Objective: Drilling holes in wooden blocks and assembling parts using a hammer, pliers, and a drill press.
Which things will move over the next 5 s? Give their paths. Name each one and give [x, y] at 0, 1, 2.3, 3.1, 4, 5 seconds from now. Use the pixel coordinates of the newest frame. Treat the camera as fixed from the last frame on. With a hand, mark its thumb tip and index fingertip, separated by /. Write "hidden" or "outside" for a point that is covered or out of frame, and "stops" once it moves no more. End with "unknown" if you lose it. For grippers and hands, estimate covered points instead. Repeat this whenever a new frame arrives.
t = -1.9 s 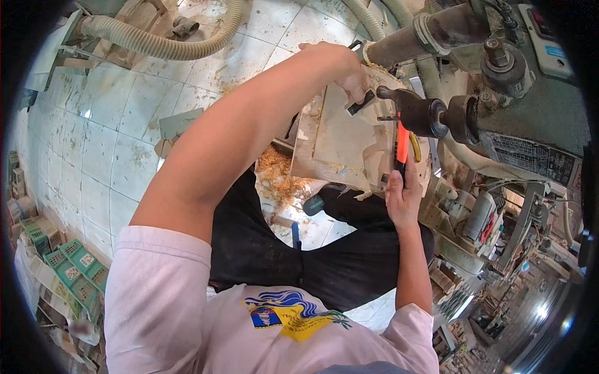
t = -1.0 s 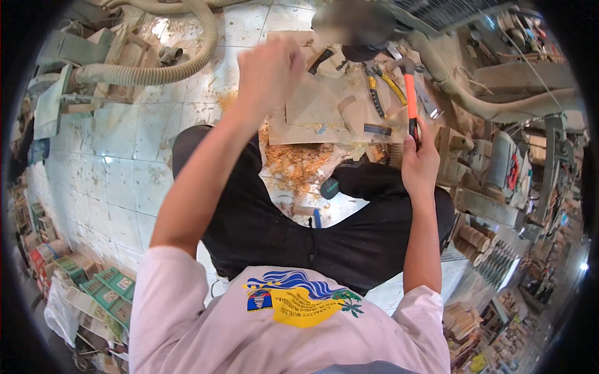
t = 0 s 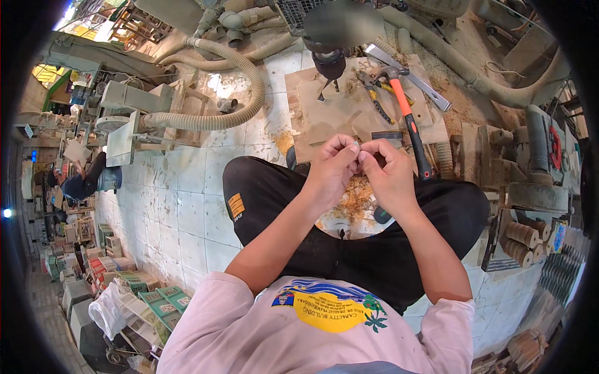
claw hammer with orange and black handle: [405, 110] [405, 110] [405, 110] [412, 102] [427, 129] [351, 107]
small metal nail: [358, 150] [353, 167] [352, 149] hidden hidden hidden
left hand: [353, 146]/[353, 146] [349, 162]/[351, 166] [346, 149]/[344, 143] [323, 94]/[321, 96] [326, 101]/[325, 100] [330, 101]/[328, 99]
right hand: [360, 156]/[360, 152] [360, 167]/[359, 172] [372, 153]/[370, 160] [416, 141]/[427, 120] [423, 181]/[429, 157] [362, 155]/[362, 127]

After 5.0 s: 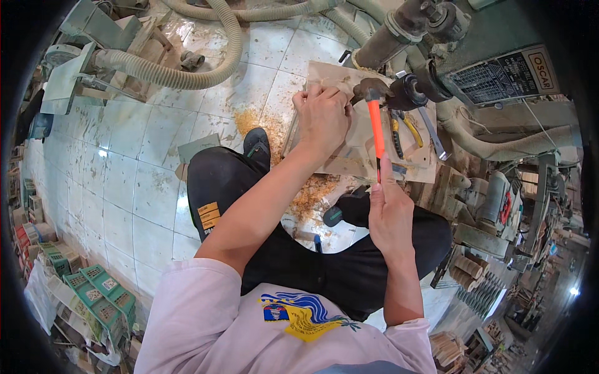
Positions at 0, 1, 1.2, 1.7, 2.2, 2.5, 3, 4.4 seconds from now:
claw hammer with orange and black handle: [377, 131] [386, 151] [376, 138] [369, 139] [369, 141] [369, 140] [374, 142] [383, 141]
left hand: [346, 109]/[344, 106] [345, 102]/[342, 77] [347, 98]/[343, 81] [353, 103]/[342, 85] [350, 103]/[340, 86] [349, 101]/[342, 87] [351, 101]/[344, 89] [349, 106]/[343, 81]
right hand: [377, 185]/[383, 156] [377, 210]/[390, 178] [373, 195]/[383, 162] [370, 191]/[381, 161] [368, 191]/[378, 162] [370, 191]/[378, 159] [371, 190]/[380, 161] [372, 189]/[384, 158]

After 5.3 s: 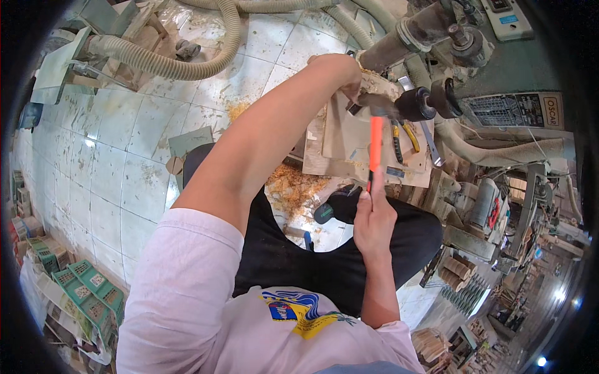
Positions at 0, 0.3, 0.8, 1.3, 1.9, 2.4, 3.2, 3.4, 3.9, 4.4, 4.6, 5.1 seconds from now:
claw hammer with orange and black handle: [375, 147] [366, 148] [387, 178] [401, 186] [409, 166] [415, 149] [406, 183] [408, 150] [406, 143] [397, 142] [405, 141] [402, 142]
small rounded wooden block: hidden hidden [366, 111] [369, 114] [362, 114] [358, 126] [353, 131] stops
left hand: [346, 95]/[343, 88] [348, 98]/[342, 89] [358, 107]/[346, 78] [369, 127]/[377, 96] [367, 126]/[371, 101] [358, 137]/[364, 115] [356, 108]/[346, 68] stops
right hand: [365, 193]/[377, 165] [363, 193]/[373, 166] [372, 227]/[388, 201] [380, 225]/[400, 203] [401, 123]/[418, 103] [418, 143]/[430, 135] [383, 217]/[400, 198] [394, 185]/[409, 168] [392, 172]/[405, 154] [386, 175]/[399, 158] [390, 169]/[404, 150] [397, 176]/[409, 157]

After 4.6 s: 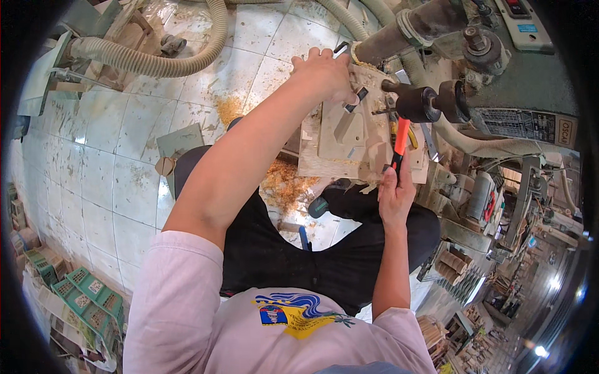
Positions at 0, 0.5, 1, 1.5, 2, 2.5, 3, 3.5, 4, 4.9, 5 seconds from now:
claw hammer with orange and black handle: [402, 137] [399, 136] [376, 144] [375, 124] [376, 127] [394, 172] [379, 143] [376, 126] [426, 165] [378, 123] [390, 121]
left hand: [352, 102]/[339, 61] [350, 102]/[337, 62] [347, 100]/[338, 62] [347, 99]/[339, 63] [351, 103]/[341, 64] [349, 102]/[337, 64] [349, 101]/[338, 63] [350, 99]/[339, 63] [349, 103]/[337, 62] [337, 87]/[336, 65] [336, 86]/[335, 64]
right hand: [387, 165]/[401, 145] [394, 172]/[406, 152] [364, 196]/[383, 168] [362, 173]/[377, 146] [364, 174]/[378, 145] [371, 209]/[392, 188] [358, 192]/[378, 163] [360, 182]/[379, 151] [418, 202]/[429, 183] [390, 165]/[390, 140] [393, 164]/[395, 140]

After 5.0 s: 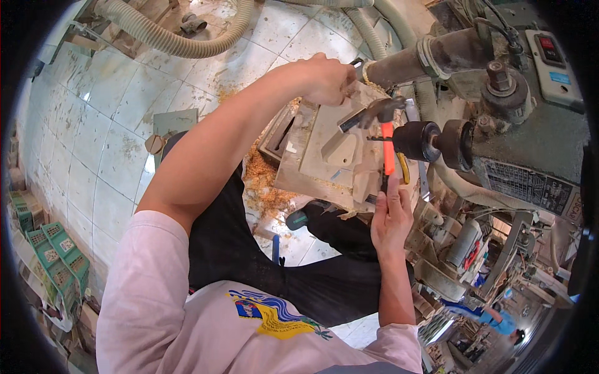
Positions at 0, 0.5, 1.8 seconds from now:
claw hammer with orange and black handle: [388, 150] [379, 148] [413, 171]
left hand: [340, 102]/[346, 78] [338, 100]/[346, 77] [342, 148]/[328, 117]
right hand: [380, 195]/[388, 171] [375, 194]/[384, 167] [401, 201]/[416, 183]

